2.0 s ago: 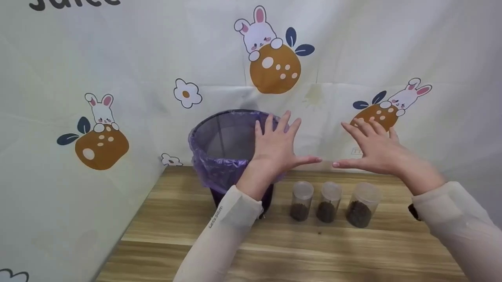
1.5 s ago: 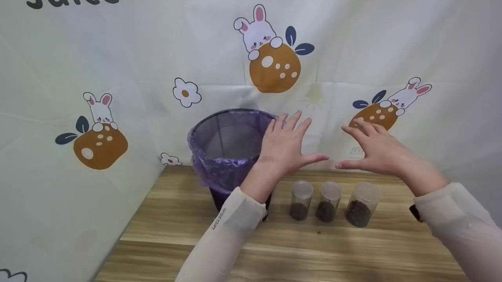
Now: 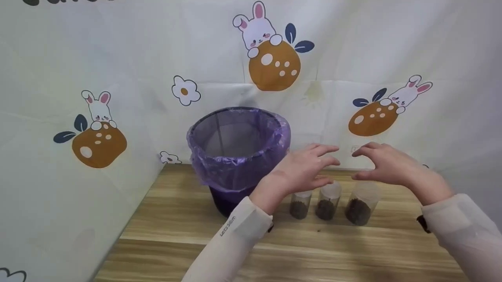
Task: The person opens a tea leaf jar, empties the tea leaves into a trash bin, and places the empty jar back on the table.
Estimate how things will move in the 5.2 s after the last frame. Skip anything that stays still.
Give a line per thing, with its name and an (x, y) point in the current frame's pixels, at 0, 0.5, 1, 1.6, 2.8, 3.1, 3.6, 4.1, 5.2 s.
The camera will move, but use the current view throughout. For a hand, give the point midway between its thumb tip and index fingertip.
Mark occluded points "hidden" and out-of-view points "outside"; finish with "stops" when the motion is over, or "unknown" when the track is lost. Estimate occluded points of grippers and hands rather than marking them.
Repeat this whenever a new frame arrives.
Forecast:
large clear tea leaf jar: (361, 205) (361, 205) (361, 205) (361, 205) (359, 204) (359, 204) (362, 205) (358, 205) (329, 196)
clear plastic jar lid: (366, 190) (366, 190) (366, 190) (366, 190) (365, 188) (365, 187) (367, 188) (364, 188) (339, 182)
left hand: (332, 175) (331, 184) (328, 191) (322, 195) (317, 202) (317, 202) (318, 204) (319, 202) (303, 202)
right hand: (349, 170) (352, 178) (354, 187) (356, 193) (357, 195) (358, 194) (359, 195) (354, 196) (329, 187)

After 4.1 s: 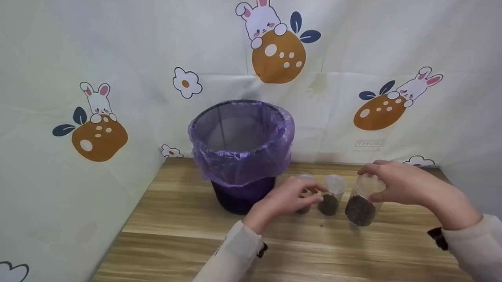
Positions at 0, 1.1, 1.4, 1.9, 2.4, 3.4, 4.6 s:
large clear tea leaf jar: (364, 201) (335, 193) (331, 191) (322, 190) (318, 189) (308, 194) (301, 202)
clear plastic jar lid: (370, 184) (345, 178) (341, 176) (334, 175) (330, 174) (331, 182) (327, 196)
left hand: (323, 197) (306, 197) (303, 196) (301, 197) (299, 194) (289, 197) (283, 200)
right hand: (359, 192) (333, 182) (329, 181) (323, 179) (319, 177) (322, 184) (318, 192)

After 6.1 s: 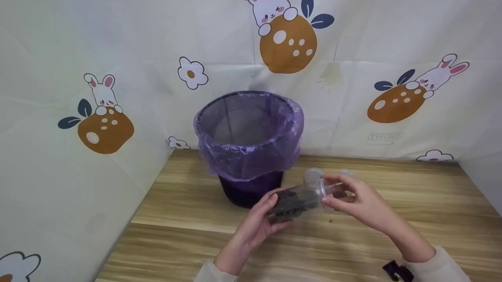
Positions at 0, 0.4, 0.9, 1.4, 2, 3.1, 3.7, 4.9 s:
large clear tea leaf jar: (298, 200) (299, 201) (298, 203) (298, 207) (297, 209) (301, 209) stops
left hand: (279, 194) (279, 195) (279, 197) (278, 201) (278, 202) (282, 202) stops

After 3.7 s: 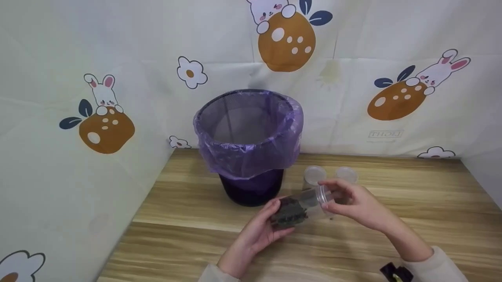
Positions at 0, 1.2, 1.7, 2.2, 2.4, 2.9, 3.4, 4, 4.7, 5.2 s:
clear plastic jar lid: (325, 198) (326, 199) (331, 196) (335, 195) (338, 194) (347, 187) (357, 180) (373, 175) (375, 179) (374, 185)
right hand: (318, 196) (319, 197) (324, 195) (328, 195) (331, 193) (339, 188) (351, 180) (364, 175) (364, 179) (362, 186)

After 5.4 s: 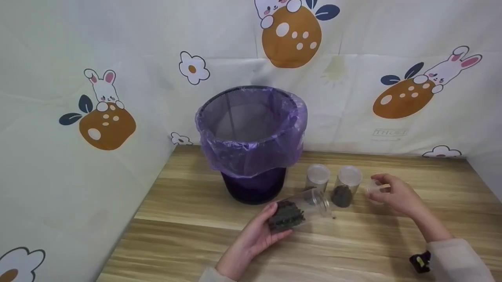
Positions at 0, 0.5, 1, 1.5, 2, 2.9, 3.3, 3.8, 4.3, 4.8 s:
large clear tea leaf jar: (298, 210) (297, 210) (297, 210) (296, 210) (295, 209) (294, 211) (292, 209) (289, 206) (288, 206) (283, 206)
clear plastic jar lid: (376, 189) (374, 200) (374, 204) (373, 205) (374, 205) (375, 206) stops
left hand: (275, 205) (275, 205) (274, 205) (274, 206) (272, 206) (272, 206) (270, 205) (267, 203) (267, 204) (261, 206)
right hand: (366, 189) (364, 200) (366, 204) (367, 207) (368, 208) (367, 210) (370, 207) (373, 180) (339, 140) (303, 111)

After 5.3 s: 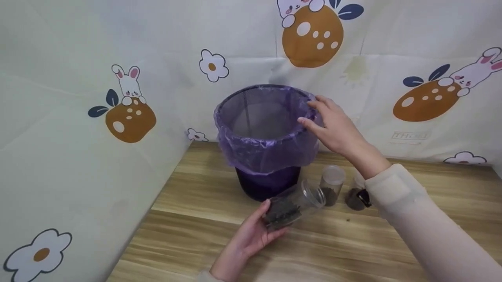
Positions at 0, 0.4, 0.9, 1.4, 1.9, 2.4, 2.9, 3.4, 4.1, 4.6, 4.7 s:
large clear tea leaf jar: (292, 204) (290, 204) (286, 202) (250, 177) (218, 144) (209, 124) (211, 116) (213, 115) stops
left hand: (271, 203) (267, 201) (261, 200) (224, 180) (191, 150) (181, 130) (184, 117) (187, 111) (189, 110) stops

